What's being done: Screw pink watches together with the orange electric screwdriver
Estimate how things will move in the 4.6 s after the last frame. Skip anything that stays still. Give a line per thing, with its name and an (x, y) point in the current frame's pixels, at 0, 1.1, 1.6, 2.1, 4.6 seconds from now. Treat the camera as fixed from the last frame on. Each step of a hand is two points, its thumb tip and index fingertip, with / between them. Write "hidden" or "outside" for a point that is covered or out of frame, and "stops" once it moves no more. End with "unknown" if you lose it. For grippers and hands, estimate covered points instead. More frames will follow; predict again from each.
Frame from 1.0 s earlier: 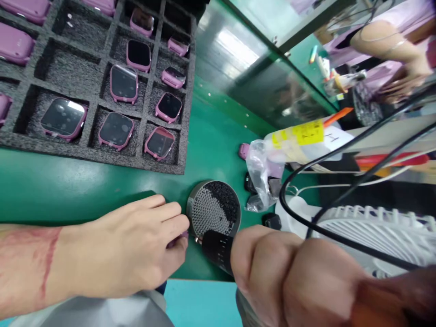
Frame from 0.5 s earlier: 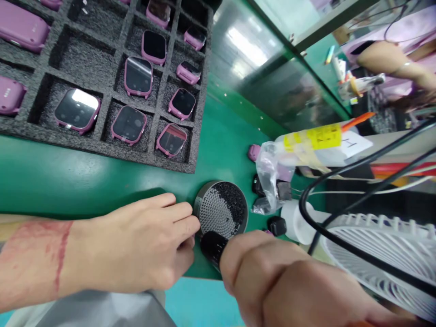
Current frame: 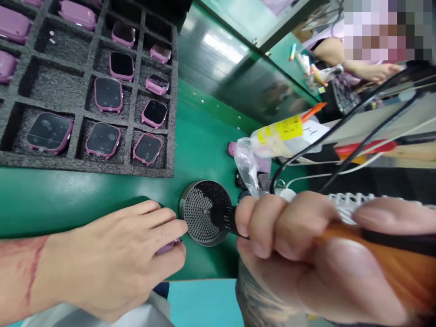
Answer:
orange electric screwdriver: (341, 250) hidden hidden (326, 243) hidden
left hand: (165, 264)/(173, 249) (168, 253)/(164, 254) (170, 252)/(155, 264) (168, 266)/(155, 269) (163, 251)/(166, 252)

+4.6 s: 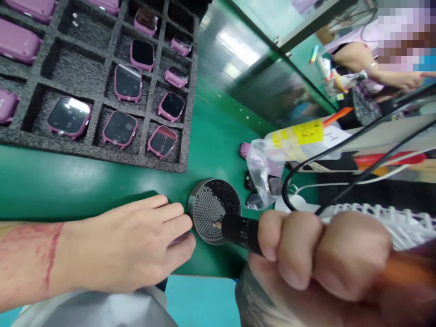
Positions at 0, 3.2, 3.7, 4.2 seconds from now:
pink watch: (177, 241) (195, 160) (65, 64) (68, 64)
pink watch: (106, 4) (106, 4) (106, 4) outside
left hand: (170, 246)/(173, 246) (194, 179)/(207, 160) (72, 48)/(62, 40) outside

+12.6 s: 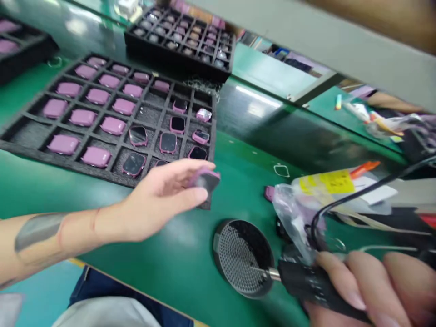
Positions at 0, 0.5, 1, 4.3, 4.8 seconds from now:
pink watch: (205, 181) (150, 117) stops
pink watch: (161, 86) (161, 86) (206, 115) (205, 288) (205, 293)
left hand: (206, 197)/(217, 180) (174, 99)/(165, 92) (239, 152)/(224, 148) (202, 292)/(192, 300) (197, 291)/(185, 303)

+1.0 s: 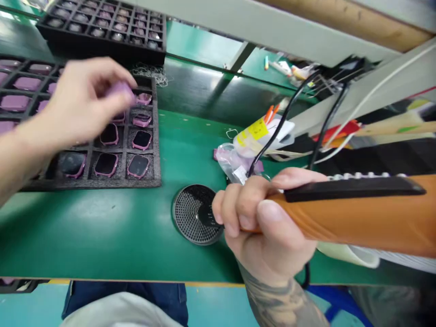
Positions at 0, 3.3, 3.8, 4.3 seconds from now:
orange electric screwdriver: (327, 212) hidden hidden (230, 216)
pink watch: (120, 94) (169, 248) (170, 252) (171, 256)
left hand: (160, 122)/(153, 123) (171, 253)/(162, 262) (166, 254)/(155, 267) (170, 268)/(162, 274)

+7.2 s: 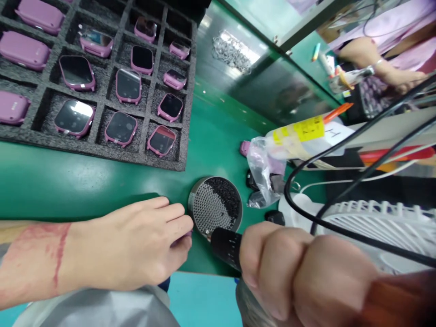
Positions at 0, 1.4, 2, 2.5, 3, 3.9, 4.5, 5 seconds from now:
orange electric screwdriver: hidden (361, 242) hidden hidden hidden (379, 273) hidden hidden
pink watch: (183, 238) outside (101, 0) stops
pink watch: hidden hidden hidden (184, 198) (174, 240) (176, 238) stops
left hand: (181, 244)/(173, 247) outside outside (190, 190)/(188, 201) (182, 256)/(179, 244) (175, 248)/(175, 245) (178, 243)/(164, 249) (178, 252)/(176, 243)

